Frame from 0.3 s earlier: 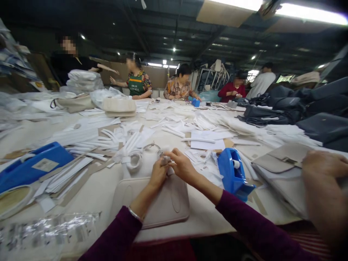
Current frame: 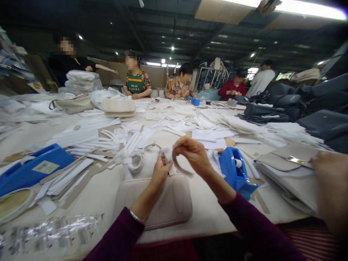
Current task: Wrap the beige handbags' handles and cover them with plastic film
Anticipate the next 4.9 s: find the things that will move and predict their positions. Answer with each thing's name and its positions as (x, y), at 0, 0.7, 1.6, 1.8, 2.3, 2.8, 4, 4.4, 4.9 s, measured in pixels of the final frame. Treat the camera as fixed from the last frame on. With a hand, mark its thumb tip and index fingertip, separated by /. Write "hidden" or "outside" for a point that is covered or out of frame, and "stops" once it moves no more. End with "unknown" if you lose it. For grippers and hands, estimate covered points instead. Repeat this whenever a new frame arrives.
beige cardboard strip: (177, 162) (192, 157) (192, 157) (189, 153) (179, 159) (171, 158) hidden hidden hidden
white paper strip: hidden (190, 153) (189, 139) hidden hidden hidden hidden hidden hidden
left hand: (173, 162)/(171, 159) (175, 161)/(172, 160) (175, 162)/(172, 159) (175, 161)/(171, 159) (175, 160)/(166, 158) (176, 162)/(172, 159) (175, 163)/(170, 164) stops
right hand: (177, 153)/(176, 155) (196, 156)/(188, 153) (198, 141)/(199, 140) (196, 159)/(194, 155) (183, 160)/(182, 159) (175, 158)/(174, 159) (169, 158)/(166, 166) (173, 157)/(169, 160) (166, 159)/(163, 159)

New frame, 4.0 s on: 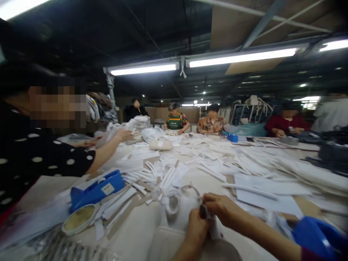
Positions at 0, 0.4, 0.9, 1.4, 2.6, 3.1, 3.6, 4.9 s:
coiled beige strap in white wrap: (207, 211) (207, 209) (205, 211) (206, 210) (207, 205) stops
left hand: (218, 216)/(211, 216) (216, 211)/(213, 217) (216, 215)/(213, 219) (215, 214)/(214, 217) (216, 213)/(214, 211) (216, 211)/(204, 209) (217, 211)/(205, 204) (212, 210)/(205, 204)
right hand: (210, 207)/(206, 216) (214, 207)/(209, 209) (205, 206)/(201, 205) (205, 213)/(206, 214) outside/(336, 234) unknown

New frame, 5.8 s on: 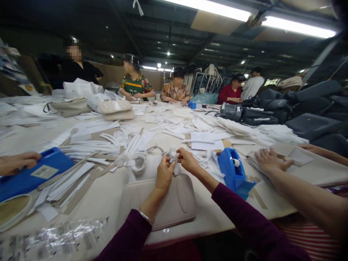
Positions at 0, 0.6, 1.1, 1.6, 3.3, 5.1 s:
beige handbag: (159, 202) (159, 202) (159, 202) (158, 206) (157, 205) (155, 195)
left hand: (175, 162)/(173, 162) (171, 160)/(172, 161) (162, 165)/(168, 160) (160, 185)/(160, 181) (156, 193)/(162, 184) (162, 191)/(162, 187)
right hand: (180, 162)/(176, 155) (175, 161)/(176, 155) (182, 172)/(180, 163) (183, 174)/(180, 168) (215, 161)/(213, 158) (188, 181)/(183, 171)

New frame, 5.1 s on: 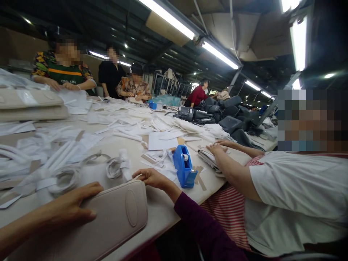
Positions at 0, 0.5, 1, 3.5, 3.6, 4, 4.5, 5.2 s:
beige handbag: (90, 221) (89, 224) (88, 237) (106, 218) (106, 218) (106, 218) (106, 218) hidden
right hand: (138, 189)/(133, 179) (134, 183)/(135, 178) (135, 188)/(133, 183) (37, 210)/(7, 219) unknown

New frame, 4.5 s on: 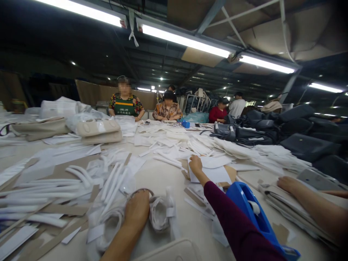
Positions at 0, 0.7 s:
right hand: (194, 162)/(190, 161) (189, 154)/(189, 150)

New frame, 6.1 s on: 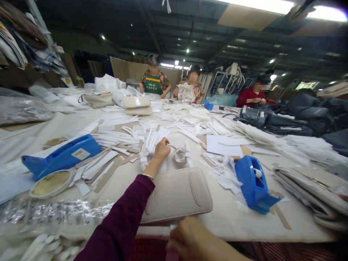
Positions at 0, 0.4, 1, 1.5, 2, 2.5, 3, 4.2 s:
strip of clear plastic film: (173, 243) (170, 149) (166, 149) (170, 164) (172, 179) (171, 186) (171, 171) (171, 181)
strip of clear plastic film: hidden hidden hidden (153, 251) (153, 251) (153, 251) (153, 251) outside
left hand: (167, 148)/(169, 145) (168, 144)/(167, 142) (158, 140)/(160, 137) (176, 150)/(174, 150) (177, 154)/(175, 153) (176, 151)/(179, 152) (172, 202)/(181, 194) (171, 209)/(177, 195)
right hand: (171, 238)/(174, 244) (173, 150)/(171, 150) (166, 150)/(167, 149) (171, 165)/(165, 171) (170, 193)/(166, 196) (170, 207)/(165, 205) (174, 215)/(166, 211) outside

